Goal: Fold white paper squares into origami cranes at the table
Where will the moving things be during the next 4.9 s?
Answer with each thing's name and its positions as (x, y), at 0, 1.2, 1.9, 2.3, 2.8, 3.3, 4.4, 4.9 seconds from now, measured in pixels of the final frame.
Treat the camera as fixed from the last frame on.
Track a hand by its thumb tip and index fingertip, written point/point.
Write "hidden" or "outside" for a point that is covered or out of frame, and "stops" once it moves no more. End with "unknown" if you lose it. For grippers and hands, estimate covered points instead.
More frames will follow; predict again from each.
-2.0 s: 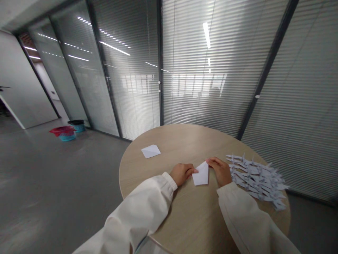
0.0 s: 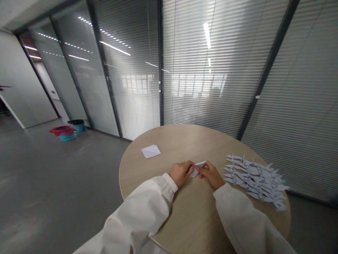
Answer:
partly folded white origami paper: (198, 168) (192, 164) (193, 167) (190, 167) (189, 169) (188, 170) (191, 170) (192, 172)
left hand: (194, 168)/(195, 167) (189, 157)/(189, 161) (189, 157)/(191, 159) (187, 156)/(190, 162) (187, 156)/(188, 163) (187, 156)/(189, 163) (192, 161)/(192, 164) (194, 163)/(195, 163)
right hand: (197, 167)/(198, 166) (200, 165)/(199, 161) (202, 164)/(199, 157) (201, 167)/(194, 161) (198, 170)/(190, 166) (197, 171)/(189, 167) (197, 166)/(196, 162) (196, 167)/(195, 169)

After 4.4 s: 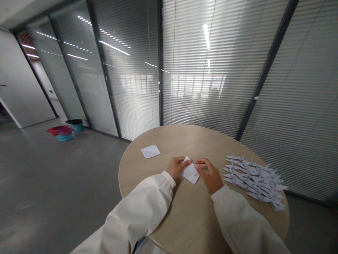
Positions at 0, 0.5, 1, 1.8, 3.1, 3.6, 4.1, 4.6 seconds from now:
right hand: (197, 167)/(195, 162) (196, 167)/(195, 169) (195, 168)/(194, 171) (194, 170)/(194, 172) (196, 169)/(194, 173) (195, 170)/(194, 173) (195, 171)/(193, 172) (198, 168)/(196, 172)

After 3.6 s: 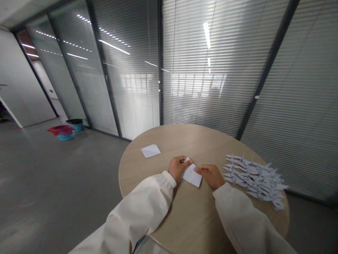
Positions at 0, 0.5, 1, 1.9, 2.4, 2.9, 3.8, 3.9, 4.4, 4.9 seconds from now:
partly folded white origami paper: (192, 174) (190, 171) (192, 171) (202, 170) (204, 172) (199, 175) (192, 160) (192, 160) (194, 161) (196, 164)
left hand: (194, 161)/(192, 165) (194, 163)/(191, 161) (193, 161)/(191, 160) (196, 165)/(194, 163) (197, 167)/(195, 167) (198, 169)/(194, 176) (189, 157)/(189, 161) (189, 157)/(189, 161) (192, 161)/(193, 163) (196, 165)/(198, 167)
right hand: (196, 169)/(194, 173) (196, 170)/(193, 171) (198, 168)/(196, 171) (207, 160)/(203, 161) (208, 160)/(206, 162) (202, 163)/(199, 165) (199, 169)/(195, 165) (198, 170)/(195, 166) (199, 167)/(197, 167) (200, 165)/(200, 166)

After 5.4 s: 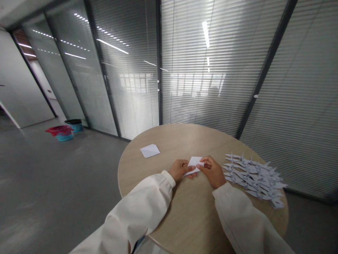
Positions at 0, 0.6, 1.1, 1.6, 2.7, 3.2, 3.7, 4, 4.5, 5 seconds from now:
partly folded white origami paper: (195, 164) (197, 166) (196, 164) (195, 169) (194, 173) (192, 174) (195, 169) stops
left hand: (196, 168)/(197, 169) (198, 172)/(198, 172) (193, 164)/(190, 160) (193, 163)/(192, 160) (192, 159)/(190, 162) (188, 157)/(187, 163) (193, 160)/(192, 163) (193, 162)/(192, 165) (195, 163)/(193, 165) (193, 163)/(191, 167)
right hand: (198, 166)/(201, 162) (198, 167)/(200, 156) (198, 166)/(201, 159) (195, 172)/(195, 172) (193, 175)/(193, 175) (192, 177)/(191, 177) (194, 172)/(194, 173) (193, 173)/(192, 173) (195, 170)/(193, 168) (194, 171)/(192, 169)

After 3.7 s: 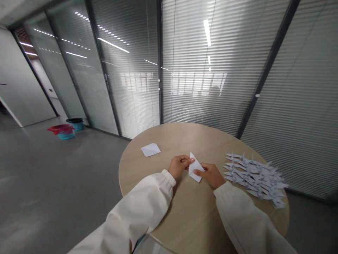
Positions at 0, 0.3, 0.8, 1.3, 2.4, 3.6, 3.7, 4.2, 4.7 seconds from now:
partly folded white origami paper: (195, 168) (194, 169) (196, 166) (195, 168) (199, 162) (196, 160) (196, 160) (192, 161) (194, 168)
left hand: (193, 159)/(192, 162) (193, 161)/(192, 164) (195, 162)/(193, 164) (194, 162)/(191, 166) (194, 162)/(191, 170) (192, 160)/(194, 154) (191, 159)/(194, 156) (188, 154)/(187, 160) (194, 163)/(193, 163)
right hand: (194, 172)/(194, 172) (194, 172)/(192, 172) (195, 169)/(194, 167) (194, 170)/(193, 168) (198, 165)/(196, 163) (203, 160)/(199, 163) (202, 161)/(199, 164) (199, 164)/(197, 169) (198, 163)/(198, 165)

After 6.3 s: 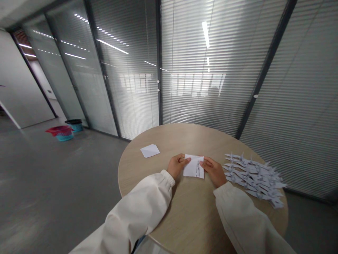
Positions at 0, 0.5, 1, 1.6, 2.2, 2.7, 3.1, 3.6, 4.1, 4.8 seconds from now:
partly folded white origami paper: (194, 167) (193, 166) (189, 167) (188, 168) (188, 168) (187, 169) (190, 170) (191, 171) (191, 172) (189, 176)
left hand: (191, 159)/(189, 161) (188, 157)/(191, 161) (186, 155)/(189, 161) (186, 155)/(189, 161) (185, 154)/(190, 158) (188, 157)/(187, 161) (193, 161)/(192, 163) (192, 160)/(192, 163) (192, 160)/(191, 163) (190, 158)/(186, 166)
right hand: (201, 162)/(199, 157) (201, 162)/(199, 156) (200, 167)/(193, 161) (199, 169)/(190, 164) (199, 170)/(190, 166) (198, 171)/(189, 166) (195, 166)/(193, 166) (195, 167)/(193, 170) (194, 168)/(193, 171) (192, 172)/(191, 174)

